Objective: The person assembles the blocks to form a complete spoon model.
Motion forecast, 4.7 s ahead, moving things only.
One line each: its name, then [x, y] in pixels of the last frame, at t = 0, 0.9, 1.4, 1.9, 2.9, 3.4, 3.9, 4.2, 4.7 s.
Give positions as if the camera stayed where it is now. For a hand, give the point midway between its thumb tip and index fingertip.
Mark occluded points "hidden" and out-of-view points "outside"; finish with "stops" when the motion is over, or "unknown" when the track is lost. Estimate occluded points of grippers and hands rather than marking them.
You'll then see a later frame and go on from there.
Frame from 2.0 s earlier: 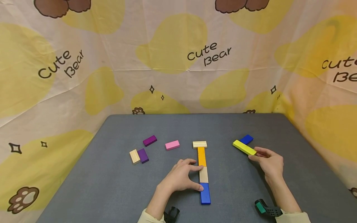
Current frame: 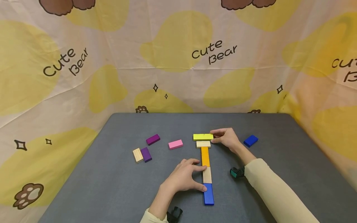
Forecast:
right hand: [208, 137] [208, 139] [208, 139] [208, 139] [232, 134] [249, 137] [249, 141] stops

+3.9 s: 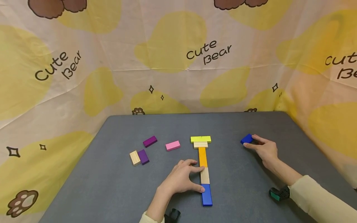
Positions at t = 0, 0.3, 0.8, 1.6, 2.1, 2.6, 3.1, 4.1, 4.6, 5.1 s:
blue block: [247, 139] [247, 140] [246, 141] [246, 141] [246, 141] [246, 140] [232, 132] [213, 128] [211, 130] [210, 131]
right hand: [246, 140] [246, 141] [245, 141] [245, 141] [245, 141] [245, 141] [232, 133] [211, 129] [210, 130] [209, 131]

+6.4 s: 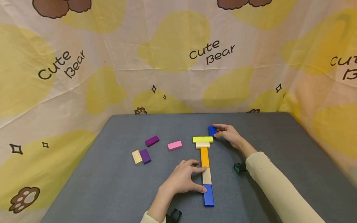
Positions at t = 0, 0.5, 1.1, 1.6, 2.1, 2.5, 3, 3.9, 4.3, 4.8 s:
left hand: [204, 179] [204, 179] [204, 179] [204, 179] [204, 179] [201, 175] [148, 154] [140, 157] stops
right hand: [211, 130] [222, 129] [210, 175] [205, 183] stops

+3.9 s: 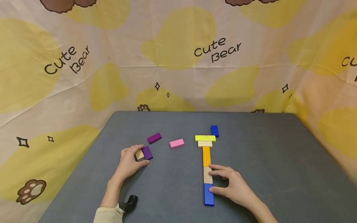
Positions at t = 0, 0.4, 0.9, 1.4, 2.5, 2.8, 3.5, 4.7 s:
dark violet block: [147, 152] [147, 152] [148, 152] [150, 151] [173, 149] [179, 139] [187, 129] [192, 131]
left hand: [143, 154] [142, 154] [143, 154] [145, 153] [170, 152] [176, 141] [184, 130] [188, 132]

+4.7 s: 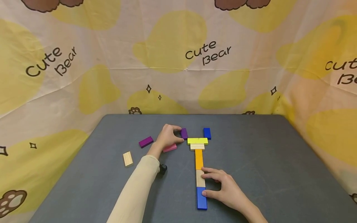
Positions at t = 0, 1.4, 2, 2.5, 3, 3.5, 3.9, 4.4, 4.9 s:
left hand: [180, 135] [181, 137] [163, 144] [162, 147] [162, 149] [162, 149] [162, 149] [163, 148] [166, 144]

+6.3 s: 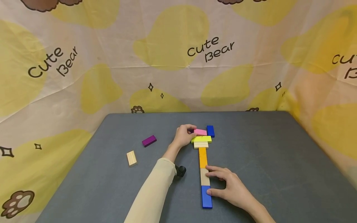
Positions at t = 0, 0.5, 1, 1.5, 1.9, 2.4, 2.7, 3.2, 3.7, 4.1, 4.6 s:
left hand: [193, 131] [194, 132] [195, 133] [190, 132] [160, 139] [131, 147] [126, 151] [127, 155] [129, 157] stops

